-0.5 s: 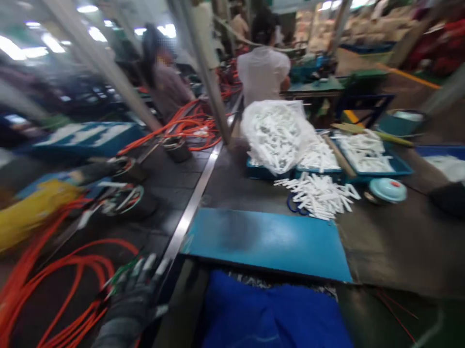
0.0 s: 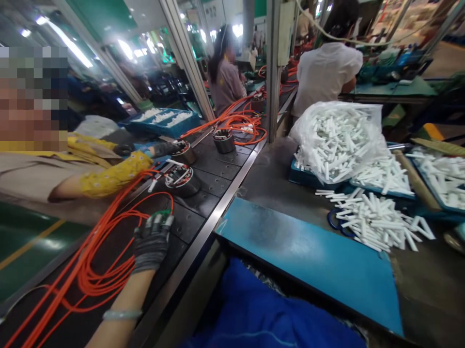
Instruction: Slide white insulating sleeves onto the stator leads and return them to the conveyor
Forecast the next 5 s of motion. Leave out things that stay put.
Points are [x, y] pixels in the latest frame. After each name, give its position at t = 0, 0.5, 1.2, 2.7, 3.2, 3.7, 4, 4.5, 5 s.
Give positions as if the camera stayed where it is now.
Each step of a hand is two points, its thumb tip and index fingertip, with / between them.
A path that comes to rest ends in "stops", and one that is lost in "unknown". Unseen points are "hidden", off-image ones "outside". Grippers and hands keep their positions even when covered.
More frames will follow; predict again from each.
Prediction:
copper-wound stator with orange cable: [225, 140] [225, 140] [223, 146] [257, 216] [257, 215] [266, 219] [269, 220] stops
left hand: [165, 231]/[169, 219] [222, 178]/[220, 164] [230, 149]/[222, 142] [245, 187]/[258, 177] [265, 180]/[270, 178] [244, 197]/[243, 187] [243, 210]/[248, 189] [254, 194]/[255, 195] [251, 192]/[253, 189]

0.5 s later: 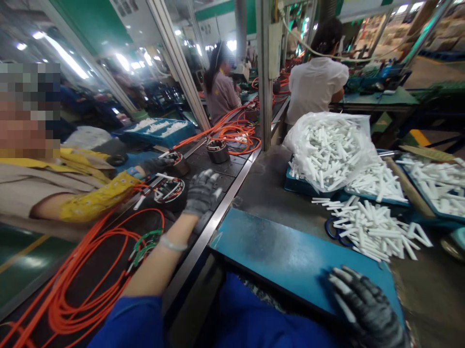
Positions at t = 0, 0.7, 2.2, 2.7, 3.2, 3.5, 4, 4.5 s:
copper-wound stator with orange cable: [218, 151] [218, 156] [254, 230] [253, 228] [263, 232] [266, 234] stops
left hand: [218, 188]/[215, 174] [226, 158]/[218, 152] [241, 198]/[254, 187] [261, 191]/[266, 188] [240, 209]/[238, 197] [239, 222]/[245, 199] [250, 205]/[251, 206] [247, 203]/[249, 200]
right hand: [342, 295]/[328, 280] [328, 288]/[318, 276] [275, 259]/[272, 241] [246, 245]/[245, 239] [271, 245]/[264, 239] [278, 236]/[273, 230] [265, 205]/[256, 203] [255, 205]/[256, 212]

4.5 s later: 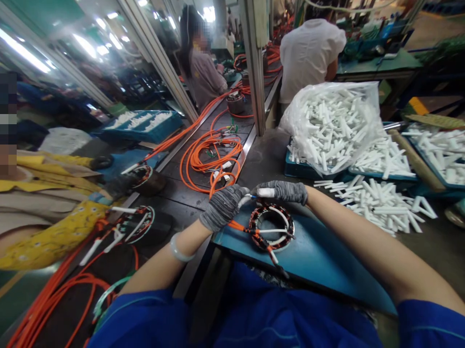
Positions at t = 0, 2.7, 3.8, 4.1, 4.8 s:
copper-wound stator with orange cable: [271, 226] [270, 228] [276, 227] [273, 225] [281, 219]
left hand: [247, 195]/[248, 191] [239, 198]/[240, 198] [268, 247]/[272, 221] [261, 235]/[263, 228] [277, 225]/[283, 219]
right hand: [256, 198]/[257, 203] [246, 202]/[258, 212] [292, 192]/[287, 185] [357, 185]/[349, 184] unknown

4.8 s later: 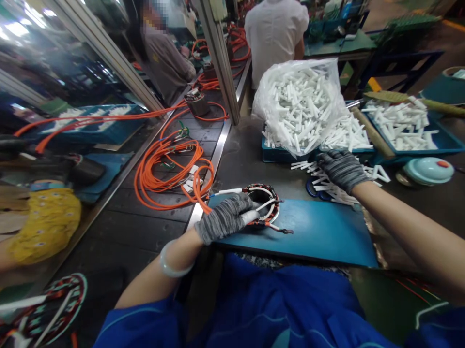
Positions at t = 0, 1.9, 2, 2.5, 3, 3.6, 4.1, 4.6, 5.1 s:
white insulating sleeve: hidden hidden hidden hidden [308, 172] [305, 222] [301, 222] [303, 225] [304, 227]
left hand: [257, 211]/[263, 205] [256, 214]/[260, 208] [255, 213]/[259, 210] [257, 217]/[262, 207] [265, 219]/[262, 212] [265, 222]/[260, 218] stops

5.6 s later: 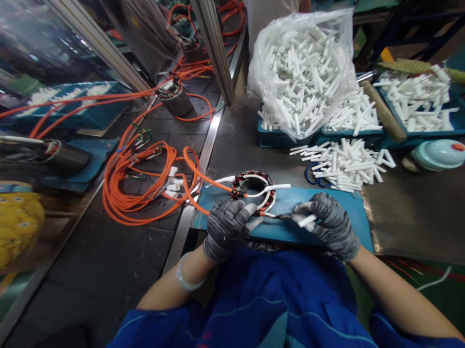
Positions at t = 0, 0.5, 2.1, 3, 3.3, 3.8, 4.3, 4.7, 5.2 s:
white insulating sleeve: [280, 187] [280, 186] [281, 178] stops
white insulating sleeve: [307, 220] [304, 223] hidden [307, 191] [315, 195] [311, 193] [320, 212] [312, 206] [311, 205]
left hand: [260, 212]/[255, 208] [260, 212]/[254, 207] [274, 208]/[281, 201] [274, 207]/[280, 200] [272, 208]/[281, 200] [273, 207]/[280, 204] unknown
right hand: [297, 216]/[295, 212] [287, 221]/[285, 213] unknown

